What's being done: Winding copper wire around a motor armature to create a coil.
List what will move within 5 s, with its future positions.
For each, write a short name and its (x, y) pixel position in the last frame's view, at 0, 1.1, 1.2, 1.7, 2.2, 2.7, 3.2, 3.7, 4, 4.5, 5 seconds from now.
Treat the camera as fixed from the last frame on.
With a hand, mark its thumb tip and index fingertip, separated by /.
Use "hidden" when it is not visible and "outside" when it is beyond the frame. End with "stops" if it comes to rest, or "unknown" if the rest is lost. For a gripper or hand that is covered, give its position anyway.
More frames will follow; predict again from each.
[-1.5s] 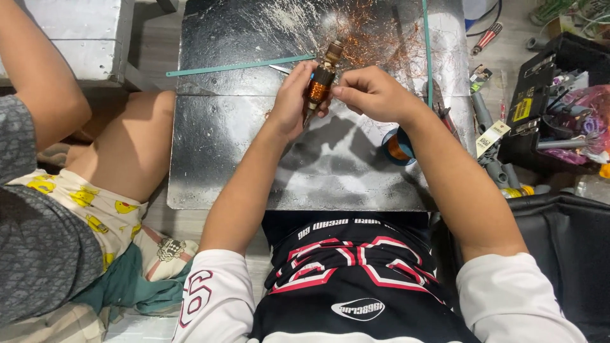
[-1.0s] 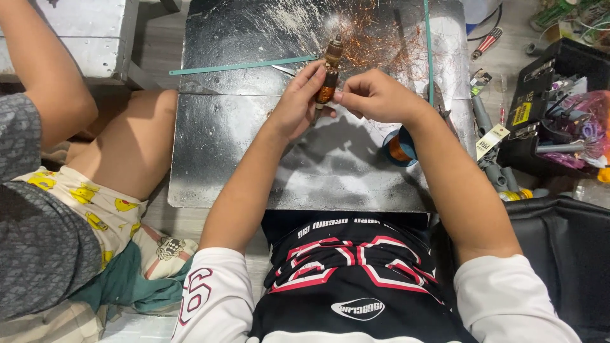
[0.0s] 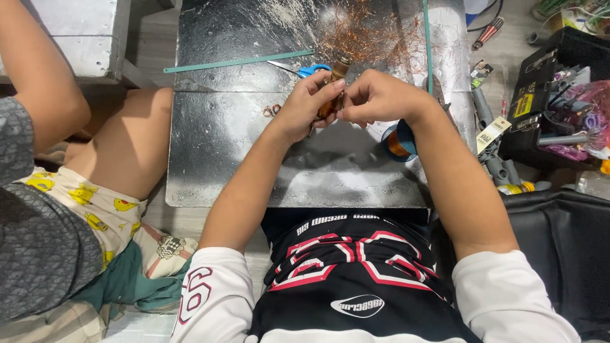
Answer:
copper-wound motor armature: (331, 95) (331, 105) (330, 105) (330, 106) (334, 108) (338, 101) (339, 108) (342, 110) (345, 108) (348, 113) (343, 101)
left hand: (341, 80)/(340, 86) (334, 78)/(341, 96) (330, 74)/(341, 96) (337, 79)/(346, 89) (352, 98)/(347, 90) (337, 85)/(351, 79) (339, 80)/(352, 103) (345, 93)/(343, 108) (354, 117)/(351, 111) (349, 106)/(355, 101) (335, 83)/(350, 87)
right hand: (345, 119)/(356, 128) (350, 120)/(353, 123) (351, 121)/(354, 124) (354, 121)/(356, 121) (360, 127)/(358, 127) (355, 121)/(353, 120) (360, 122)/(353, 122) (359, 123)/(362, 122) (355, 126)/(369, 126) (353, 125)/(374, 127) (368, 126)/(363, 126)

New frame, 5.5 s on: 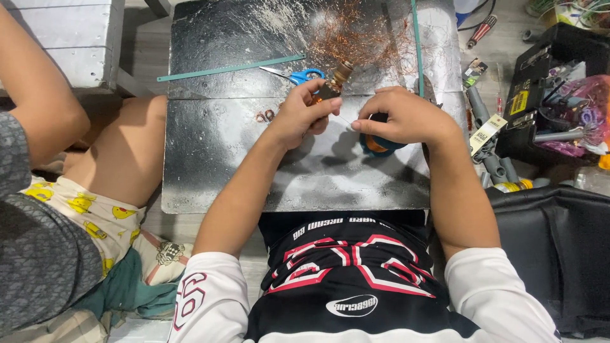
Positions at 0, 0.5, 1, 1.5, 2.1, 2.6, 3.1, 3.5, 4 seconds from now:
copper-wound motor armature: (327, 93) (315, 100) (296, 88) (295, 87) (287, 82) (297, 88) (304, 86) (309, 92) (317, 92)
blue spool of copper wire: (383, 141) (377, 139) (372, 162) stops
left hand: (339, 98)/(335, 92) (316, 84)/(319, 99) (293, 74)/(315, 81) (290, 70)/(313, 77) (281, 61)/(308, 70) (290, 64)/(319, 77) (304, 65)/(319, 77) (307, 70)/(316, 76) (311, 68)/(323, 82)
right hand: (358, 126)/(356, 127) (364, 123)/(367, 119) (373, 138)/(364, 125) (343, 114)/(348, 105) (310, 101)/(329, 118) (325, 113)/(340, 131) (323, 101)/(350, 126) stops

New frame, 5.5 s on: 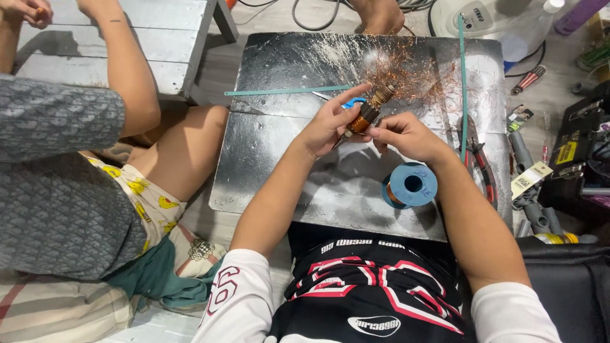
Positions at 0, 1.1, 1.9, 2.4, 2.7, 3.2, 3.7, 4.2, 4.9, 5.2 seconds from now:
copper-wound motor armature: (365, 117) (359, 123) (361, 132) (360, 127) (361, 128) (358, 130) (358, 131) (360, 129) stops
left hand: (358, 105)/(366, 86) (366, 122)/(356, 112) (366, 119)/(372, 124) (363, 113)/(367, 122) (360, 109)/(372, 112) (365, 114)/(373, 113) (365, 109)/(365, 121) (364, 102)/(365, 116) (368, 111)/(364, 112) (368, 111)/(368, 112)
right hand: (372, 134)/(381, 150) (368, 144)/(380, 158) (368, 152)/(375, 163) (373, 152)/(377, 161) (371, 149)/(377, 161) (372, 151)/(374, 160) (369, 152)/(373, 157) (366, 150)/(373, 153) (369, 143)/(380, 148) (370, 142)/(379, 149)

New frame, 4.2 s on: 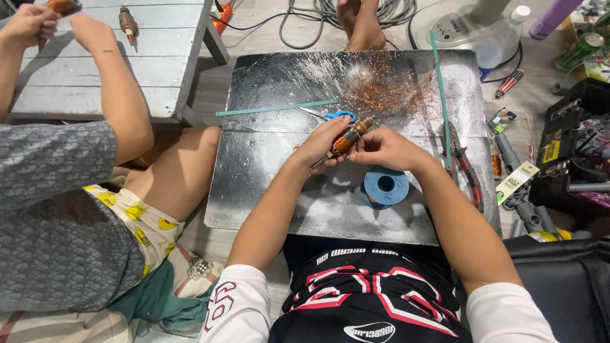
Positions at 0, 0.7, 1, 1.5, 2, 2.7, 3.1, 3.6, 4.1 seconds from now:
left hand: (348, 115)/(350, 128) (352, 123)/(350, 124) (353, 123)/(353, 124) (351, 123)/(357, 126) (347, 122)/(358, 125) (349, 127)/(359, 129) (346, 131)/(357, 130) (340, 138)/(354, 127) (348, 148)/(356, 124)
right hand: (354, 160)/(361, 163) (356, 153)/(367, 158) (357, 153)/(366, 158) (359, 154)/(361, 160) (358, 159)/(360, 163) (353, 163)/(373, 165) (344, 162)/(348, 137) (345, 161)/(341, 136) (352, 148)/(354, 134)

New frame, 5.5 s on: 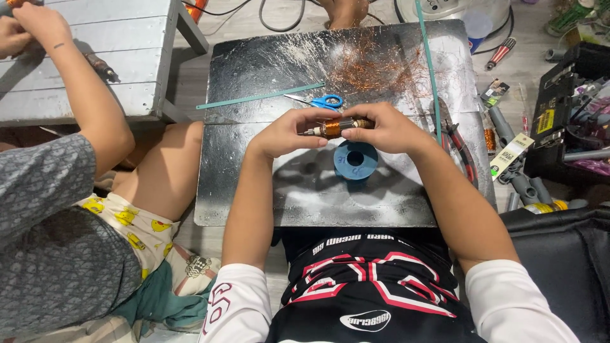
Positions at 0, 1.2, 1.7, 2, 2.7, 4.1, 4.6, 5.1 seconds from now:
copper-wound motor armature: (336, 127) (338, 116) (336, 117) (336, 116) (314, 99) (287, 82) (281, 78) (277, 75)
blue spool of copper wire: (356, 161) (356, 161) (356, 161) (356, 161) (347, 139) (378, 167) stops
left hand: (329, 142)/(339, 112) (319, 107)/(328, 109) (332, 127)/(332, 118) (332, 122)/(330, 114) (305, 95)/(314, 98) (272, 77)/(288, 82) (265, 75)/(279, 89) (259, 73)/(275, 88)
right hand: (346, 135)/(341, 119) (346, 118)/(344, 107) (343, 110)/(343, 108) (342, 112)/(342, 106) (355, 130)/(339, 103) (368, 132)/(370, 137) (375, 136)/(387, 140) (375, 136)/(401, 140)

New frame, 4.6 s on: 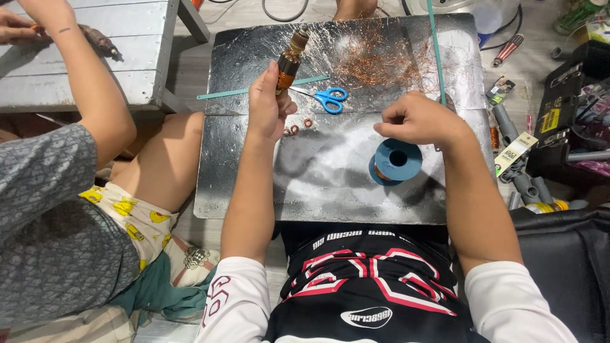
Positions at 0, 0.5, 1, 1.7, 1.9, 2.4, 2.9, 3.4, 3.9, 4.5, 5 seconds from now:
copper-wound motor armature: (287, 69) (283, 65) (283, 67) (288, 70) (287, 69) (293, 74) (297, 79) (307, 83) (308, 85) (308, 87) (303, 89)
left hand: (271, 65)/(284, 79) (264, 63)/(281, 78) (266, 62)/(283, 79) (270, 62)/(288, 79) (272, 63)/(289, 77) (276, 64)/(302, 84) (280, 64)/(298, 78) (303, 72)/(307, 83) (297, 71)/(311, 91) (297, 71)/(313, 96) (292, 70)/(310, 91)
right hand: (382, 130)/(394, 135) (381, 131)/(408, 136) (374, 142)/(374, 143) (298, 86)/(302, 60) (298, 85)/(302, 91) (304, 88)/(316, 108) (304, 94)/(311, 102) (307, 96)/(314, 100) (308, 92)/(317, 100) (310, 93)/(318, 101) (311, 98)/(313, 109)

